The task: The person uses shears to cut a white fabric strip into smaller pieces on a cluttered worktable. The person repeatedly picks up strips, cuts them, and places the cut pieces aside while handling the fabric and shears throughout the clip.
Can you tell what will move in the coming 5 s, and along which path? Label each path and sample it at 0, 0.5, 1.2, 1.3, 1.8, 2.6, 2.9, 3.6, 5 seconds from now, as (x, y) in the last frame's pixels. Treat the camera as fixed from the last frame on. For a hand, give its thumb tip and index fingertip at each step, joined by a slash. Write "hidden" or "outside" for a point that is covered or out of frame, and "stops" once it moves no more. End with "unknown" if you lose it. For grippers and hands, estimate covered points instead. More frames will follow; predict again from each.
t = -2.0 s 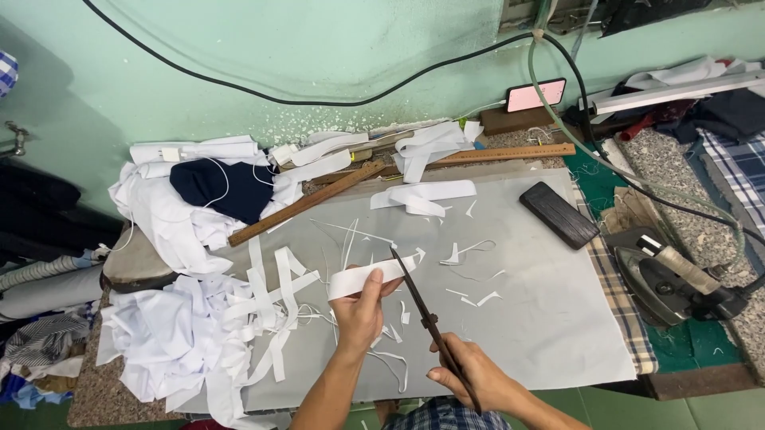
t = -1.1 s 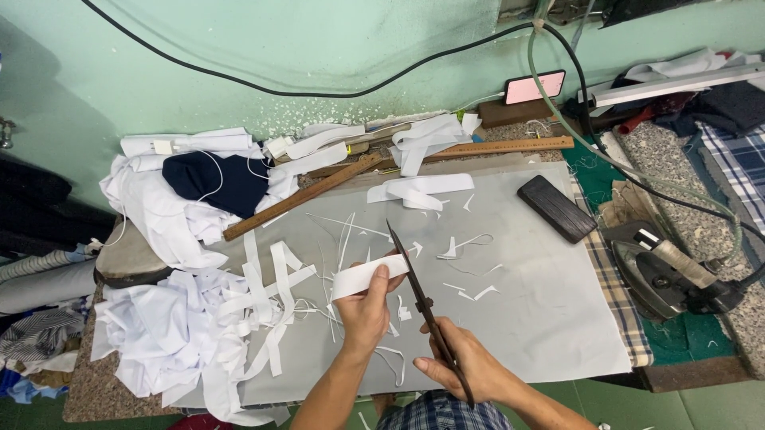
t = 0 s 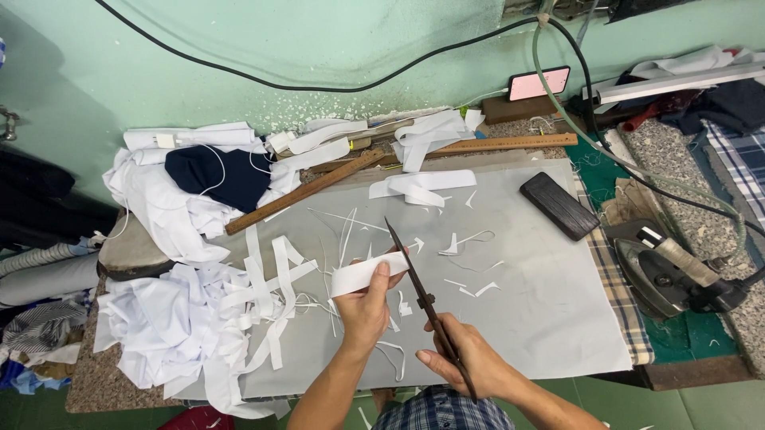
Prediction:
left hand: (384, 265)/(382, 259) (382, 267)/(374, 260) (381, 269)/(368, 261) (381, 269)/(370, 262) (380, 272)/(369, 264) (380, 270)/(379, 263) (379, 271)/(372, 263) (382, 271)/(382, 264) (383, 272)/(376, 278)
right hand: (419, 354)/(425, 335) (416, 359)/(422, 336) (415, 357)/(420, 336) (415, 358)/(420, 336) (416, 360)/(423, 340) (420, 356)/(427, 340) (421, 355)/(428, 338) (429, 355)/(435, 340) (442, 353)/(447, 342)

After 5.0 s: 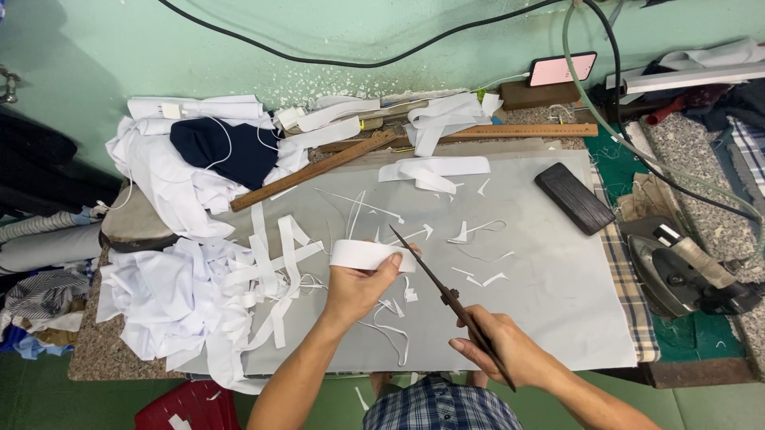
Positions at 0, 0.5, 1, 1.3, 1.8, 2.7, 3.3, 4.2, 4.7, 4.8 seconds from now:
large dark tailor's shears: (452, 300) (453, 302) (455, 306) (455, 308) (458, 310) (459, 311) (500, 270) (475, 242) (438, 308) (440, 310)
white fabric strip: (369, 254) (370, 254) (369, 254) (368, 254) (371, 254) (374, 252) (435, 300) (441, 301) (405, 261) (403, 255)
left hand: (397, 258)/(390, 264) (397, 260)/(388, 262) (398, 264)/(393, 264) (399, 266)/(396, 266) (398, 267)/(405, 269) (400, 268)/(401, 271) (395, 270)/(406, 261) (440, 311)/(438, 313) (398, 262)/(401, 268) (391, 252)/(395, 266)
right hand: (455, 343)/(459, 331) (457, 344)/(462, 335) (459, 348)/(464, 339) (462, 348)/(465, 337) (465, 348)/(468, 339) (465, 350)/(471, 344) (468, 317)/(483, 301) (450, 310)/(463, 275) (450, 379)/(420, 327) (441, 373)/(427, 335)

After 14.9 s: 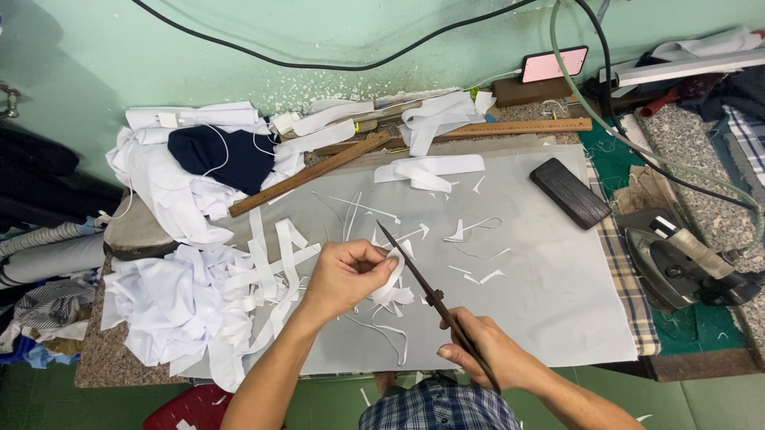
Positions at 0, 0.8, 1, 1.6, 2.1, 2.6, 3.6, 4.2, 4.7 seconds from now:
large dark tailor's shears: (436, 301) (440, 296) (477, 265) (475, 141) (440, 248) (477, 275) (491, 316) (514, 403) (503, 394)
white fabric strip: (393, 271) (393, 271) (409, 262) (463, 257) (413, 265) (431, 290) stops
left hand: (395, 262)/(382, 278) (396, 256)/(390, 265) (415, 241)/(416, 249) (486, 312)/(490, 309) (440, 360)/(443, 362) (451, 340)/(448, 309) (465, 361)/(457, 320) stops
right hand: (438, 349)/(440, 334) (443, 342)/(447, 330) (466, 319)/(472, 292) (441, 192)/(468, 169) (418, 284)/(434, 265) (463, 309)/(490, 297) (488, 351)/(493, 345) outside (502, 425)/outside

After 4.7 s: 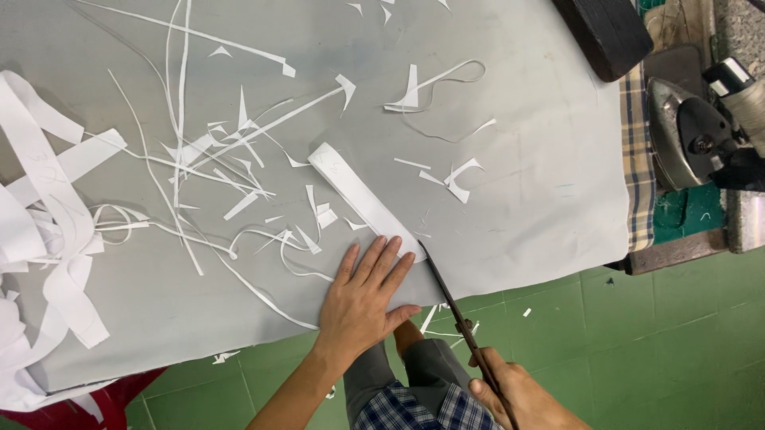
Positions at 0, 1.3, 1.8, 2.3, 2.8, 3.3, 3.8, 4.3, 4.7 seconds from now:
large dark tailor's shears: (465, 328) (468, 327) (469, 327) (473, 321) (471, 319) (473, 318) (473, 311) stops
right hand: (470, 378)/(468, 375) (471, 375)/(474, 375) (474, 374)/(481, 377) (482, 372)/(482, 365) (478, 370)/(484, 368) (481, 367)/(488, 369) (484, 365)/(488, 357) (481, 359)/(489, 359) (482, 358)/(490, 360)

